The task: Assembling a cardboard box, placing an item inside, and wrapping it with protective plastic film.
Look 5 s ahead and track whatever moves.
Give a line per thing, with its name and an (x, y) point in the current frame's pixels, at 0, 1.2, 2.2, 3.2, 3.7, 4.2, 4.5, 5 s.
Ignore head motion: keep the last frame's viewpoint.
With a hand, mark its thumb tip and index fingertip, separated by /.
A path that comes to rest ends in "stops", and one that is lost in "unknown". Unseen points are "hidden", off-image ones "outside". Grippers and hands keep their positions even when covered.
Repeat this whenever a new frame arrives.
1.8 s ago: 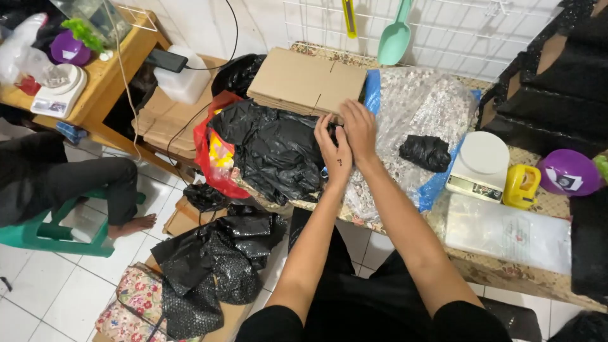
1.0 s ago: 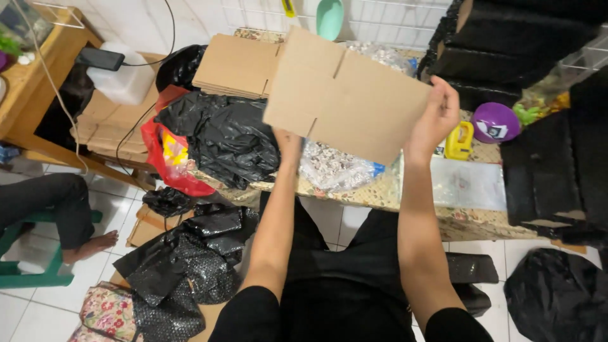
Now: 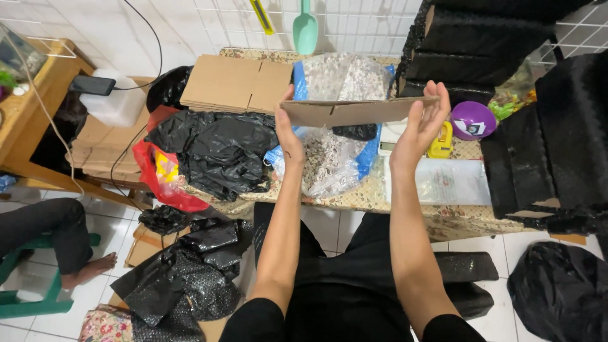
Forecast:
brown cardboard box: (356, 111) (321, 113) (329, 112) (332, 116) (338, 106) (351, 101) (353, 104) (339, 105)
left hand: (279, 110)/(290, 87) (288, 89)/(272, 88) (309, 79)/(291, 77) (282, 110)/(285, 89) (289, 103)/(283, 101) (315, 107)/(317, 100) (304, 128)/(331, 94) (297, 108)/(313, 99)
right hand: (420, 100)/(443, 84) (378, 119)/(384, 119) (353, 110)/(349, 110) (375, 108)/(373, 95) (388, 89)/(391, 64) (390, 94)/(393, 70) (387, 97)/(391, 78) (383, 89)/(382, 92)

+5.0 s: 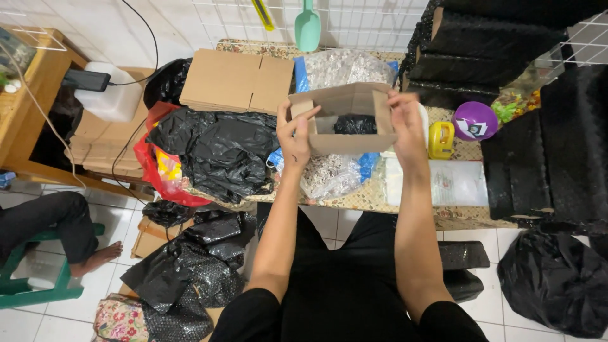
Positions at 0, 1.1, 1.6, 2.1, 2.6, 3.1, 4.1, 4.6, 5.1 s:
brown cardboard box: (344, 118) (338, 121) (336, 120) (333, 118) (325, 110) (333, 105) (337, 111) stops
left hand: (301, 119)/(317, 107) (300, 126)/(312, 125) (292, 114)/(287, 101) (321, 98)/(302, 80) (305, 100)/(274, 83) (372, 130)/(357, 130) (351, 125)/(365, 93) (368, 104)/(347, 94) (353, 111)/(346, 97)
right hand: (388, 106)/(388, 108) (372, 121)/(372, 105) (380, 129)/(393, 98) (346, 130)/(347, 104) (338, 131)/(338, 105) (373, 100)/(366, 86) (366, 118)/(377, 96) (370, 115)/(378, 111) (372, 119)/(368, 123)

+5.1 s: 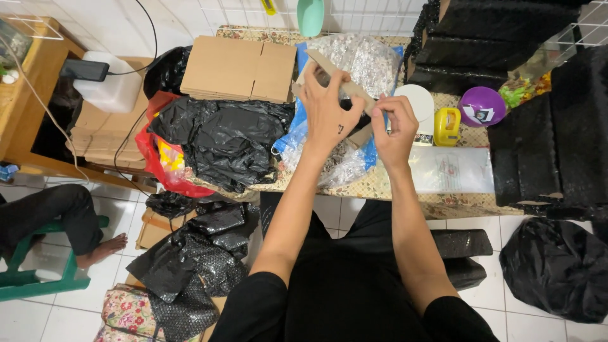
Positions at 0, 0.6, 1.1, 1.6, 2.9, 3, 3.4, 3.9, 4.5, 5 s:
brown cardboard box: (337, 99) (340, 97) (339, 98) (337, 98) (343, 99) (344, 100) (337, 102) (340, 97) (330, 77) (330, 78)
left hand: (357, 99)/(349, 84) (337, 96)/(351, 90) (344, 97)/(350, 122) (342, 91)/(294, 83) (345, 87)/(343, 69) (344, 86)/(343, 69) (294, 76)/(305, 67) (309, 97)/(314, 80) (301, 104)/(318, 83) (323, 105)/(318, 77)
right hand: (376, 107)/(372, 111) (357, 110)/(365, 106) (349, 124)/(366, 103) (375, 107)/(378, 87) (355, 81)/(359, 48) (349, 84)/(360, 50) (344, 74)/(363, 44) (350, 73)/(369, 57) (339, 117)/(337, 112) (334, 114)/(331, 97)

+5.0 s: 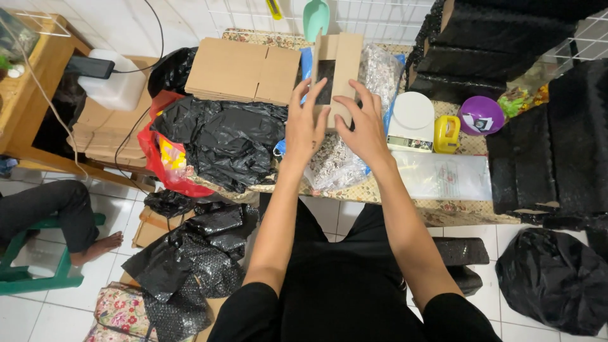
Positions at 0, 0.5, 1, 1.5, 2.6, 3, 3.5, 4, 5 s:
brown cardboard box: (335, 81) (338, 83) (330, 86) (327, 99) (344, 112) (339, 113) stops
left hand: (328, 107)/(324, 79) (334, 108)/(336, 91) (332, 75)/(305, 37) (322, 80)/(308, 60) (341, 82)/(340, 55) (342, 81)/(343, 57) (319, 77)/(334, 62) (322, 83)/(332, 76) (332, 83)/(318, 69)
right hand: (338, 116)/(336, 99) (341, 99)/(354, 72) (340, 95)/(344, 65) (334, 103)/(338, 72) (354, 82)/(344, 60) (349, 81)/(344, 69) (336, 68)/(348, 67) (341, 67)/(348, 65) (354, 70)/(365, 50)

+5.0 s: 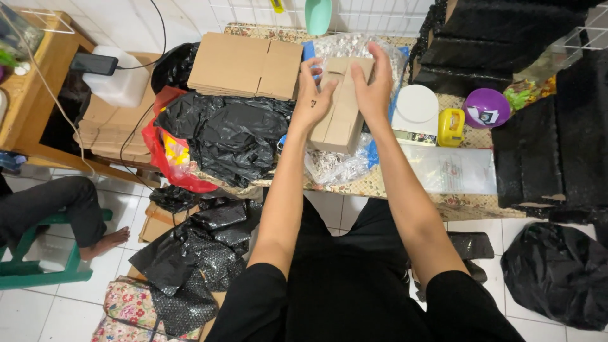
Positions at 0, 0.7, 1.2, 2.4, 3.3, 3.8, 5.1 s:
brown cardboard box: (341, 105) (346, 96) (342, 80) (296, 96) (352, 98) (360, 105) (351, 99)
small black plastic-wrapped bundle: hidden hidden hidden (348, 117) (352, 121) (358, 129) (357, 113)
left hand: (335, 77)/(322, 63) (336, 71)/(324, 50) (278, 86)/(306, 78) (273, 92)/(252, 89) (337, 96)/(306, 94) (351, 109)/(311, 96) (358, 112)/(353, 92)
right hand: (358, 64)/(369, 43) (361, 95)/(387, 57) (395, 94)/(378, 103) (346, 129)/(347, 109) (356, 125)/(359, 111) (359, 132)/(361, 118) (364, 105)/(355, 91)

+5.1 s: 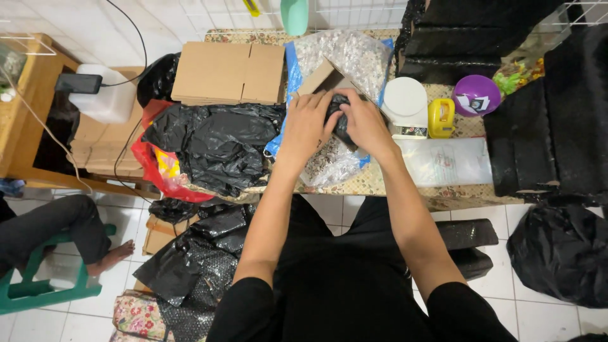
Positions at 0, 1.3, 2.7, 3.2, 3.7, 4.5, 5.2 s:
brown cardboard box: (332, 101) (365, 116) (363, 114) (360, 109) (353, 107) (331, 97) (331, 97)
small black plastic-wrapped bundle: (339, 114) (346, 109) (358, 121) (357, 122) (354, 117) (335, 108) (335, 108)
left hand: (340, 112)/(334, 92) (348, 127)/(348, 92) (350, 124)/(350, 118) (352, 110)/(358, 104) (321, 109)/(308, 89) (303, 120)/(293, 107) (419, 129)/(428, 125)
right hand: (345, 106)/(334, 92) (348, 126)/(358, 117) (361, 135)/(367, 115) (358, 110)/(354, 106) (406, 106)/(397, 100) (380, 109)/(375, 100) (460, 125)/(469, 116)

